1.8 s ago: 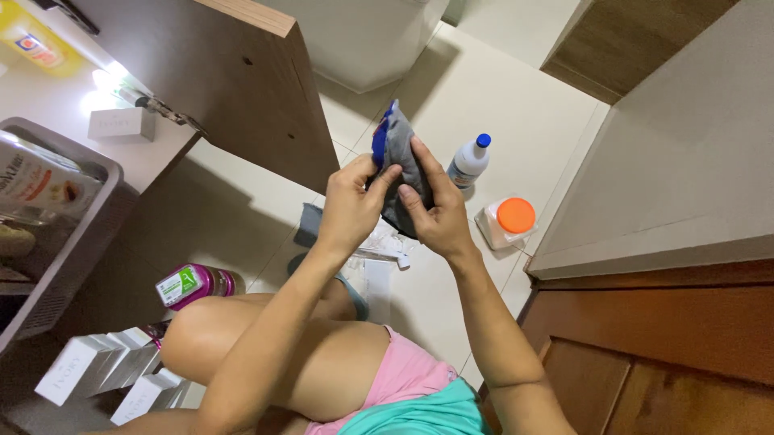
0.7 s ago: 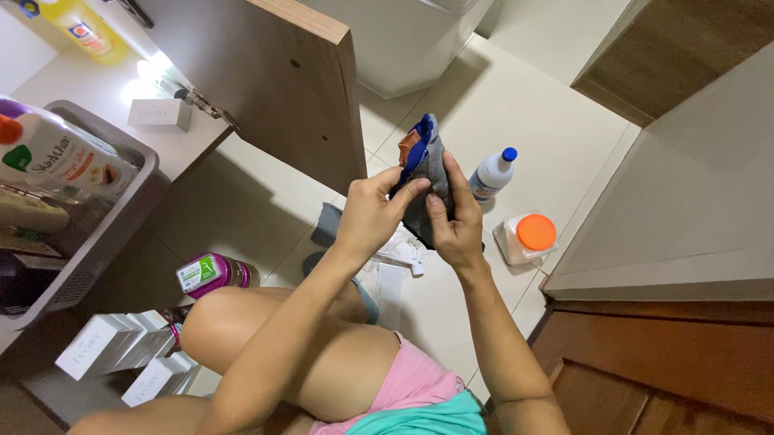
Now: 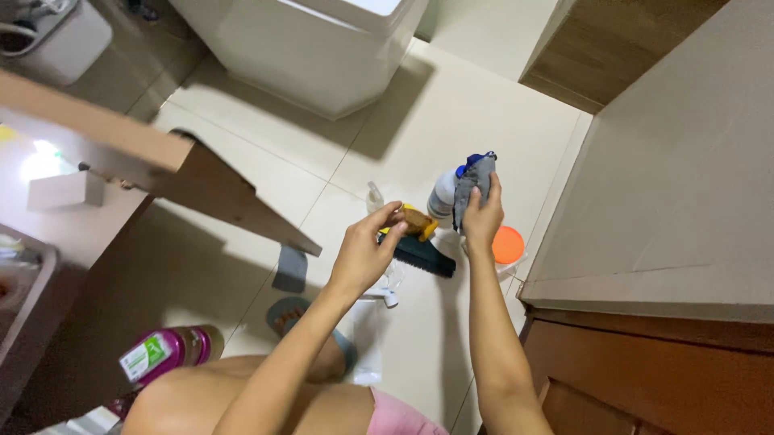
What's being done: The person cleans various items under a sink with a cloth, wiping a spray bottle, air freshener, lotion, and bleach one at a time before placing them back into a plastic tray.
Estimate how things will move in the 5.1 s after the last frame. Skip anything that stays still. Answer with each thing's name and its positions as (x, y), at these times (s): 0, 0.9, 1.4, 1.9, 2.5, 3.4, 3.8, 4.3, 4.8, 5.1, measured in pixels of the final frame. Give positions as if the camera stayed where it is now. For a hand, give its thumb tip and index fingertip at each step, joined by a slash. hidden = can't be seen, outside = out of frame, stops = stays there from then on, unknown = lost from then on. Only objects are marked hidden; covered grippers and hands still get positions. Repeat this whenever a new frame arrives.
gray, blue and orange cloth: (473, 185) (519, 199) (439, 269) (178, 341) (66, 345) (52, 401) (108, 339) (62, 408) (103, 351) (95, 365)
white bleach bottle with blue cap: (444, 196) (494, 206) (416, 296) (197, 321) (119, 361) (79, 369) (128, 357) (108, 364) (122, 352) (125, 355)
left hand: (403, 225)/(399, 202) (430, 248)/(425, 224) (418, 310)/(391, 244) (274, 322)/(93, 311) (153, 380)/outside (115, 367)/(1, 384) (150, 376)/(25, 389) (128, 376)/(5, 398) (141, 375)/(14, 386) (166, 364)/(29, 374)
right hand: (477, 189)/(493, 173) (510, 191)/(524, 170) (431, 274)/(428, 237) (164, 348)/(133, 307) (13, 328)/(18, 312) (59, 369)/(22, 343) (73, 329)/(67, 329) (63, 394)/(29, 360) (66, 344)/(58, 323) (83, 402)/(42, 342)

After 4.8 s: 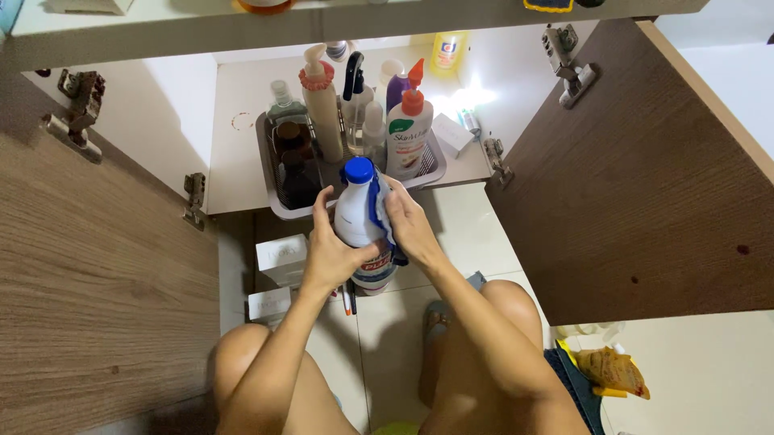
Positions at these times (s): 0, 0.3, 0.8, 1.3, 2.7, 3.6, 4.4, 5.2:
gray, blue and orange cloth: (383, 214) (388, 218) (429, 216) (455, 204) (425, 130) (472, 152) (458, 163) (456, 156)
white bleach bottle with blue cap: (363, 222) (369, 225) (406, 215) (445, 197) (416, 141) (410, 126) (405, 89) hidden
gray plastic tray of bottles: (348, 153) (348, 153) (348, 153) (351, 158) (279, 171) (273, 156) stops
left hand: (378, 246)/(328, 186) (389, 255)/(339, 188) (400, 235)/(364, 182) (365, 201)/(350, 200) (336, 186)/(319, 190) (418, 170)/(369, 145) (404, 117)/(376, 112) (420, 94)/(420, 81)
right hand: (390, 194)/(376, 178) (366, 230)/(380, 181) (409, 196)/(416, 179) (444, 175)/(450, 164) (417, 111)/(429, 102) (492, 126)/(493, 133) (457, 151)/(462, 157) (456, 149)/(465, 156)

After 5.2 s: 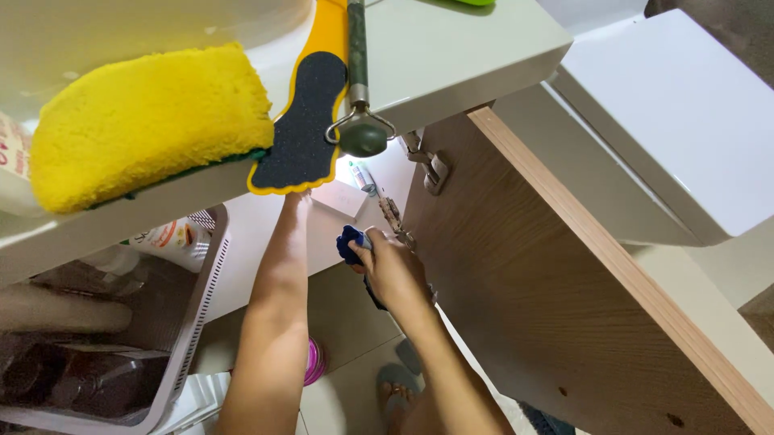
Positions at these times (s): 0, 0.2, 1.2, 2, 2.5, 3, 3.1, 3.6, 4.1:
gray, blue and orange cloth: (356, 251) (355, 252) (353, 265) (331, 303) (268, 317) (279, 324) (284, 323) (292, 316) (292, 314)
gray plastic tray of bottles: (103, 320) (103, 320) (103, 320) (103, 320) (103, 320) (147, 319) (148, 318) (144, 324) (95, 368)
left hand: (321, 144)/(317, 129) (319, 143)/(316, 130) (330, 152)/(332, 145) (256, 335)/(247, 296) outside/(99, 416) (162, 411)/(151, 386) (165, 410)/(154, 387) (189, 399)/(170, 381) (132, 391)/(83, 362)
right hand: (352, 244)/(368, 245) (353, 248)/(366, 251) (349, 263)/(366, 259) (318, 287)/(341, 282) (243, 292)/(272, 278) (252, 293)/(283, 284) (255, 292)/(286, 284) (271, 280)/(295, 273) (277, 274)/(299, 277)

